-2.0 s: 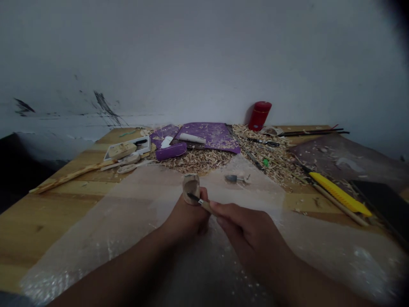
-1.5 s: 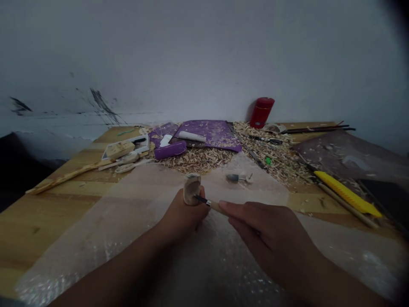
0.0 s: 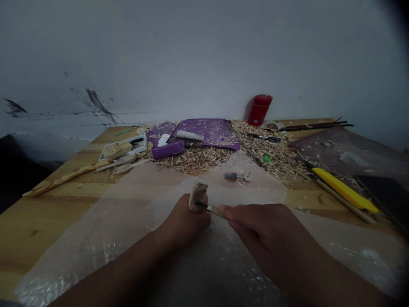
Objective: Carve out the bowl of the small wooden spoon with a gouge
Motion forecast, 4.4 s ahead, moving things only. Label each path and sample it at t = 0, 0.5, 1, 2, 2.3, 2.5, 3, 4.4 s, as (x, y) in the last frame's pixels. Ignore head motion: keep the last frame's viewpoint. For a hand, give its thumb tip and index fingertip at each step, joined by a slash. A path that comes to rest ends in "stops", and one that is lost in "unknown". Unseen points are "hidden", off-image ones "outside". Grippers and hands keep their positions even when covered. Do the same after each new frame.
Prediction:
small wooden spoon: (196, 200) (190, 191) (178, 167) (196, 178) (195, 178) (197, 175) (195, 177) (187, 182)
wooden-handled carving gouge: (217, 211) (207, 206) (230, 178) (225, 185) (224, 188) (223, 188) (220, 192) (216, 196)
left hand: (207, 216)/(200, 215) (209, 208)/(199, 207) (190, 178)/(184, 167) (195, 177)/(200, 184) (197, 179)/(201, 184) (201, 182)/(202, 183) (202, 187)/(202, 181) (203, 192)/(199, 192)
right hand: (236, 223)/(220, 223) (224, 223)/(209, 207) (238, 188)/(229, 175) (236, 197)/(225, 181) (234, 199)/(224, 183) (234, 199)/(224, 184) (232, 204)/(222, 188) (229, 203)/(217, 191)

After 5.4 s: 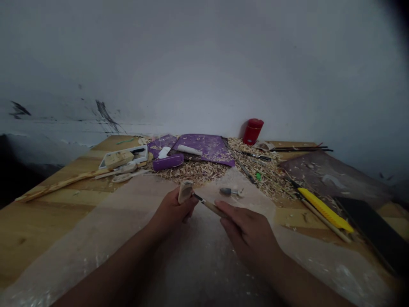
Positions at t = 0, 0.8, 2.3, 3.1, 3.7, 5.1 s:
small wooden spoon: (184, 194) (190, 206) (192, 206) (188, 203) (186, 202) (190, 200)
wooden-handled carving gouge: (213, 208) (209, 220) (205, 222) (202, 219) (208, 213) (200, 215)
left hand: (198, 198)/(193, 202) (200, 215)/(197, 216) (200, 218)/(196, 217) (199, 217)/(196, 211) (205, 213)/(195, 212) (198, 212)/(194, 210)
right hand: (225, 221)/(215, 205) (229, 239)/(210, 222) (227, 244)/(209, 224) (221, 240)/(207, 223) (223, 229)/(209, 211) (222, 239)/(206, 221)

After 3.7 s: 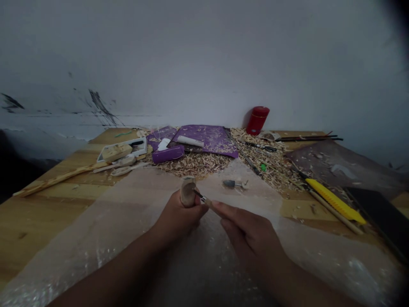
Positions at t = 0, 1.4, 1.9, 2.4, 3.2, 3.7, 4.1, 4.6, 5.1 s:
small wooden spoon: (187, 194) (192, 192) (188, 184) (184, 187) (188, 191) (185, 189) (215, 216) (189, 185) (193, 188)
wooden-handled carving gouge: (212, 206) (203, 208) (217, 197) (213, 202) (220, 195) (219, 203) (229, 204) (219, 199) (215, 200)
left hand: (208, 206)/(197, 205) (200, 205)/(196, 203) (202, 190)/(196, 189) (199, 187)/(193, 198) (201, 191)/(196, 200) (202, 193)/(201, 186) (216, 228)/(219, 227) (200, 192)/(201, 184) (203, 198)/(200, 198)
right hand: (229, 223)/(212, 204) (227, 232)/(209, 214) (228, 212)/(219, 197) (225, 214)/(214, 202) (228, 208)/(218, 190) (222, 213)/(217, 206) (225, 213)/(221, 213) (232, 211)/(221, 195) (234, 219)/(217, 200)

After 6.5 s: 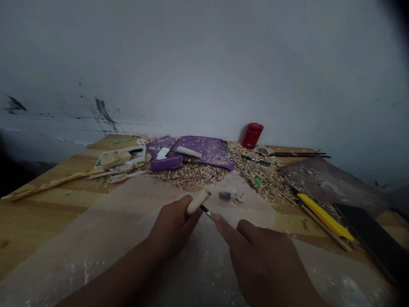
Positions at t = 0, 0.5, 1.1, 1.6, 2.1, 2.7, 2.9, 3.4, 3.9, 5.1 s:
small wooden spoon: (196, 204) (190, 202) (186, 198) (185, 196) (182, 197) (181, 196) (180, 196) (189, 198) (190, 202) (188, 207)
wooden-handled carving gouge: (214, 217) (208, 213) (212, 214) (211, 216) (201, 216) (205, 213) (206, 213) (213, 214) (209, 217) (209, 220)
left hand: (199, 210)/(193, 217) (203, 209)/(199, 213) (197, 204)/(191, 211) (199, 203)/(193, 210) (197, 199)/(193, 205) (195, 198)/(194, 204) (193, 198)/(193, 200) (200, 206)/(196, 212) (200, 211)/(196, 218) (207, 219)/(195, 229)
right hand: (241, 245)/(218, 217) (228, 235)/(211, 214) (229, 234)/(214, 214) (228, 234)/(213, 215) (221, 241)/(202, 217) (222, 241)/(207, 214) (222, 237)/(206, 211) (226, 231)/(213, 211) (229, 239)/(208, 218) (225, 241)/(210, 219)

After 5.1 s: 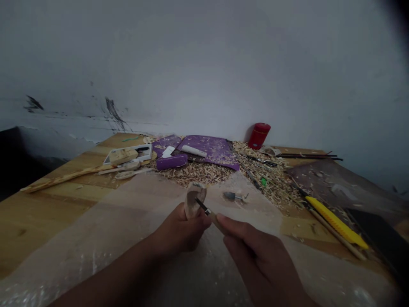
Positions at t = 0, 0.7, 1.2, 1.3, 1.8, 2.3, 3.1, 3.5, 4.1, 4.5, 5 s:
small wooden spoon: (192, 205) (193, 211) (188, 204) (187, 204) (186, 203) (191, 207) (187, 192) (199, 195) (195, 198) (199, 204) (199, 197)
wooden-handled carving gouge: (213, 218) (209, 232) (200, 229) (199, 228) (206, 224) (209, 228) (217, 208) (212, 222) (215, 214) stops
left hand: (212, 217)/(199, 227) (216, 223)/(202, 232) (213, 214)/(200, 226) (211, 213)/(199, 226) (211, 210)/(200, 219) (208, 214)/(199, 225) (201, 198)/(195, 209) (207, 201)/(205, 203) (205, 206)/(204, 206) (204, 211)/(200, 216) (202, 208)/(203, 206)
right hand: (229, 240)/(215, 218) (229, 252)/(208, 232) (215, 256)/(201, 231) (213, 255)/(200, 229) (215, 237)/(203, 219) (228, 248)/(207, 226) (221, 218)/(215, 205) (214, 239)/(201, 227) (234, 233)/(215, 213) (233, 239)/(215, 220) (225, 230)/(212, 213)

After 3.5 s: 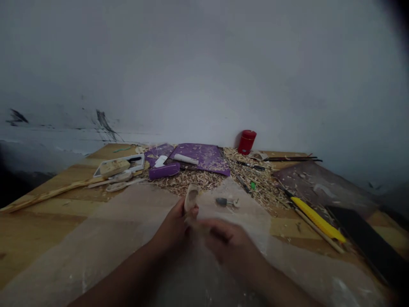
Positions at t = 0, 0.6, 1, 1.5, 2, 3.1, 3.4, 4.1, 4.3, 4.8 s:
small wooden spoon: (190, 202) (186, 205) (191, 211) (191, 204) hidden (191, 205) (195, 214) (189, 211) (184, 209) (186, 208)
wooden-handled carving gouge: (201, 227) (205, 220) (206, 225) (204, 223) (196, 233) (207, 218) (212, 226) (204, 226) (198, 225) (204, 223)
left hand: (198, 208)/(196, 209) (196, 213)/(196, 213) (196, 218)/(192, 223) (194, 214)/(195, 213) unknown
right hand: (204, 243)/(191, 233) (223, 237)/(205, 219) (223, 243)/(205, 225) (215, 234)/(203, 219) (206, 240)/(193, 229) (223, 235)/(208, 218) (229, 241)/(211, 227) (221, 247)/(206, 228) (213, 247)/(201, 226) (224, 246)/(207, 225)

